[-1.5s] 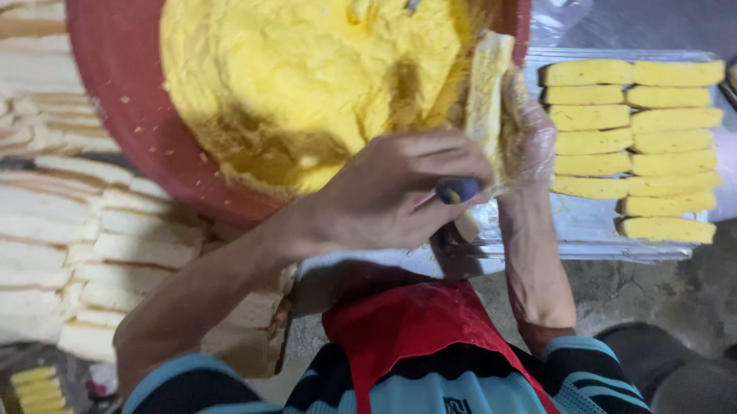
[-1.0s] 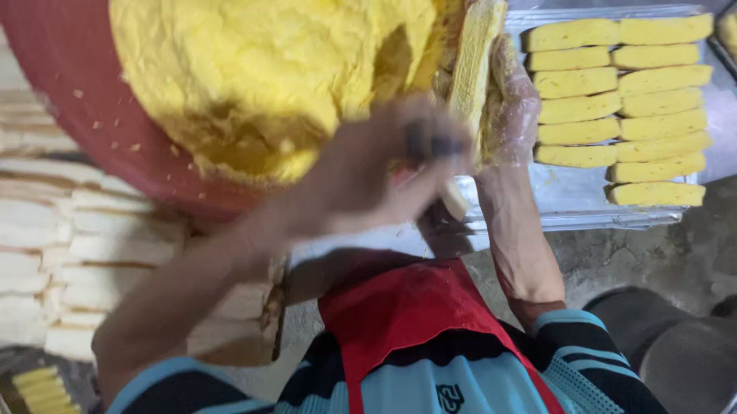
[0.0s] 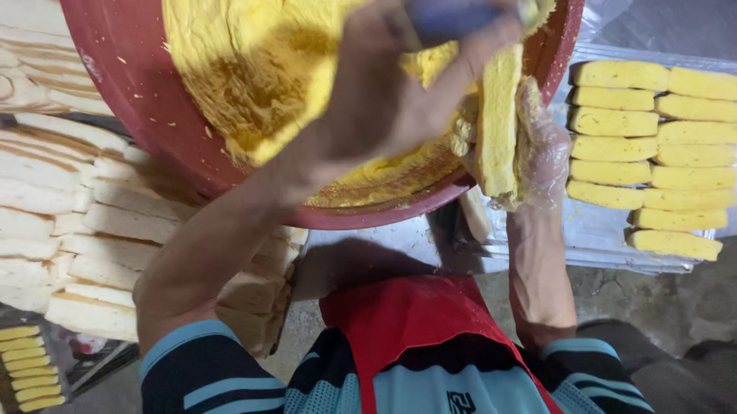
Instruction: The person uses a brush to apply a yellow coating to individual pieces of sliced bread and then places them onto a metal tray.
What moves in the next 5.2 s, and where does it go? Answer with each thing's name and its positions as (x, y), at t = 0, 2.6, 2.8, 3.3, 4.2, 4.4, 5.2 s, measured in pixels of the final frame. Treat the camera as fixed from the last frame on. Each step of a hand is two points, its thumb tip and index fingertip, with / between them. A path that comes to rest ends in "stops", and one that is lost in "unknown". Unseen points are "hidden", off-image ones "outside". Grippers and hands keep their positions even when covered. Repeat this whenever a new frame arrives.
blue-handled brush: (466, 16) outside (512, 235) (495, 228) (413, 181) (408, 179) (507, 214)
bread slice: (500, 117) (544, 123) (562, 107) (581, 122) (593, 217) (578, 215) (573, 209)
left hand: (490, 30)/(490, 6) (538, 35)/(544, 22) (548, 198)/(565, 180) (517, 228)/(539, 206) (438, 192)/(446, 173) (436, 189)/(439, 174) (517, 219)/(523, 206)
right hand: (538, 94)/(501, 85) (556, 91)/(530, 44) (574, 79)/(545, 38) (598, 103)/(573, 78) (531, 220)/(583, 169) (533, 224)/(592, 172) (529, 220)/(540, 201)

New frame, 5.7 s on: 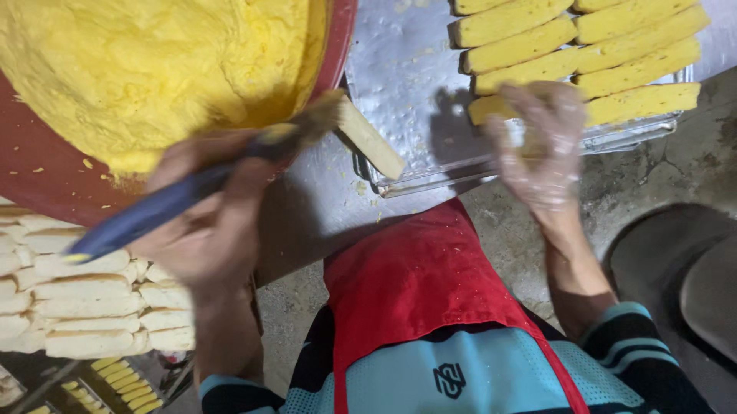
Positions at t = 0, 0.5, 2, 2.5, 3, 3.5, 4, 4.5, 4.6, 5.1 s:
blue-handled brush: (213, 178) (29, 178) outside (288, 61) (243, 10) outside (126, 46) outside (277, 6) (309, 137)
bread slice: (368, 137) (394, 116) (278, 80) (314, 71) (310, 22) (367, 21) (363, 8) (338, 24) (347, 9) outside
left hand: (261, 162)/(238, 147) (88, 153)/(74, 149) (267, 40)/outside (308, 52)/(303, 29) (302, 42)/(295, 19) (194, 8)/(181, 3) (125, 39)/(138, 27) (327, 35)/(326, 20) (325, 30)/(313, 1) (340, 119)/(326, 91)
right hand: (480, 122)/(495, 90) (414, 126)/(416, 98) (366, 16)/(326, 2) (383, 15)/outside outside outside outside outside outside outside

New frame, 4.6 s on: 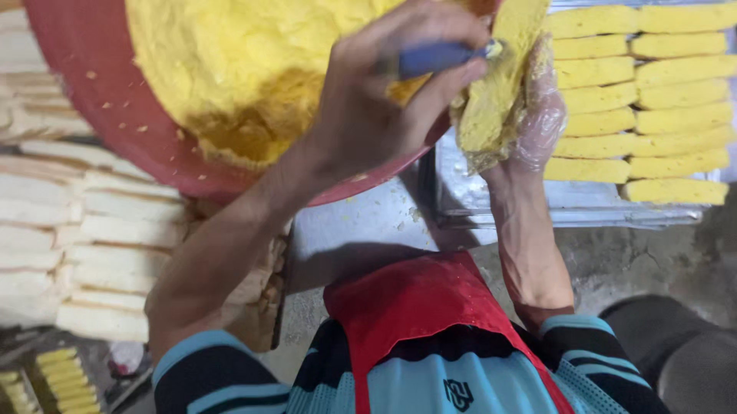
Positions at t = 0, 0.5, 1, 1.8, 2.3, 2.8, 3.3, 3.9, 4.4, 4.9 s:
blue-handled brush: (447, 58) (439, 159) (435, 195) (277, 45) (315, 110) (314, 95) (477, 195) (452, 100) (422, 51) outside
bread slice: (502, 75) (502, 50) (481, 42) (521, 58) (592, 98) (606, 93) (517, 60) (494, 65) (475, 65) (484, 93)
left hand: (478, 84)/(476, 62) (467, 152)/(474, 129) (464, 185)/(469, 154) (311, 74)/(301, 54) (326, 142)/(320, 133) (321, 90)/(324, 91) (469, 141)/(514, 138) (470, 138)/(479, 111) (442, 109)/(441, 99) (471, 29)/(478, 1)
right hand: (550, 51)/(503, 34) (531, 50)/(498, 31) (519, 59)/(486, 39) (586, 28)/(503, 35) (650, 85)/(602, 85) (675, 73)/(610, 71) (571, 28)/(542, 2) (541, 31)/(497, 28) (524, 37)/(482, 30) (530, 53)/(485, 45)

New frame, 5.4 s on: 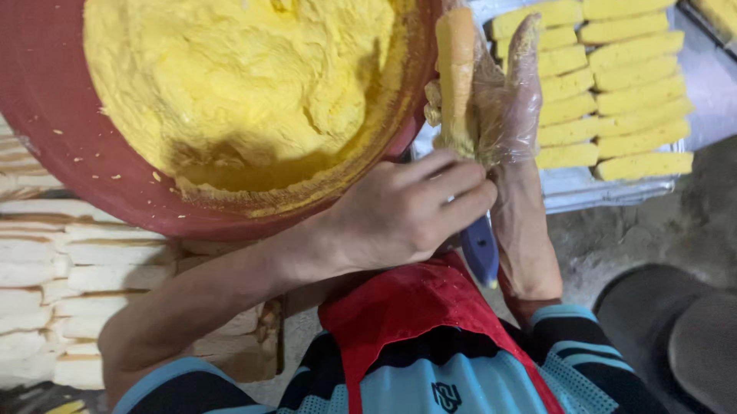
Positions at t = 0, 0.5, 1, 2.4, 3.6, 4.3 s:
blue-handled brush: (474, 224) (402, 74) (394, 97) outside outside (88, 413)
bread slice: (457, 78) (527, 173) (539, 188) hidden hidden hidden
bunch of plain bread slices: hidden hidden hidden hidden (189, 158) (188, 180)
left hand: (481, 192)/(496, 179) (461, 96)/(453, 80) (442, 109)/(427, 100) outside outside (87, 394)/(89, 386)
right hand: (541, 30)/(464, 28) (531, 197)/(542, 138) (548, 208)/(574, 164) (220, 212)/(236, 184) (198, 161)/(197, 115) (213, 184)/(218, 152)

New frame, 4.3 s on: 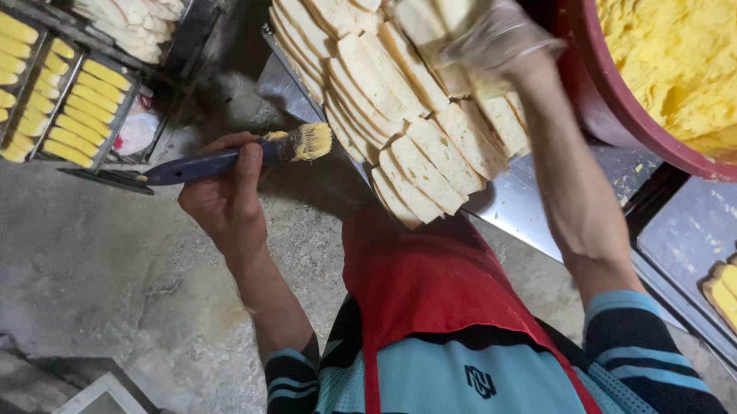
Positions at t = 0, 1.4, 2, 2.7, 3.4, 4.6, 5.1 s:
blue-handled brush: (230, 160) (342, 98) (471, 59) (686, 41) (629, 128) outside outside
bread slice: (463, 40) (732, 233) outside (735, 333) outside outside (720, 183)
bunch of plain bread slices: (438, 32) outside outside stops
left hand: (249, 143)/(245, 135) (320, 104)/(297, 74) (493, 49)/(493, 22) (695, 73)/(712, 55) (632, 156)/(626, 140) outside outside
right hand: (442, 57)/(471, 35) (696, 233)/(734, 230) outside outside outside outside outside

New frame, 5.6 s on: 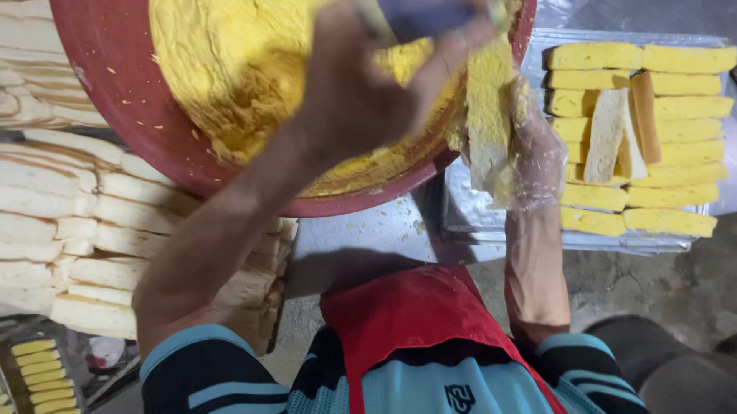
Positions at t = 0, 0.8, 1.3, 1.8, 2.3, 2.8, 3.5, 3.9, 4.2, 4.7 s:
blue-handled brush: (410, 120) (349, 93) (348, 88) (381, 84) (513, 82) (486, 189) (363, 96) (497, 228) (500, 147) (422, 78)
bread slice: (489, 109) (571, 101) (574, 101) (543, 110) (538, 102) (554, 81) (594, 113) (553, 109) (533, 126) (552, 143)
right hand: (522, 90)/(489, 76) (624, 86)/(562, 64) (633, 93)/(572, 72) (599, 89)/(543, 73) (591, 66)/(543, 49) (620, 70)/(566, 55) (653, 91)/(585, 82) (606, 99)/(557, 76) (578, 103)/(540, 85) (601, 111)/(548, 94)

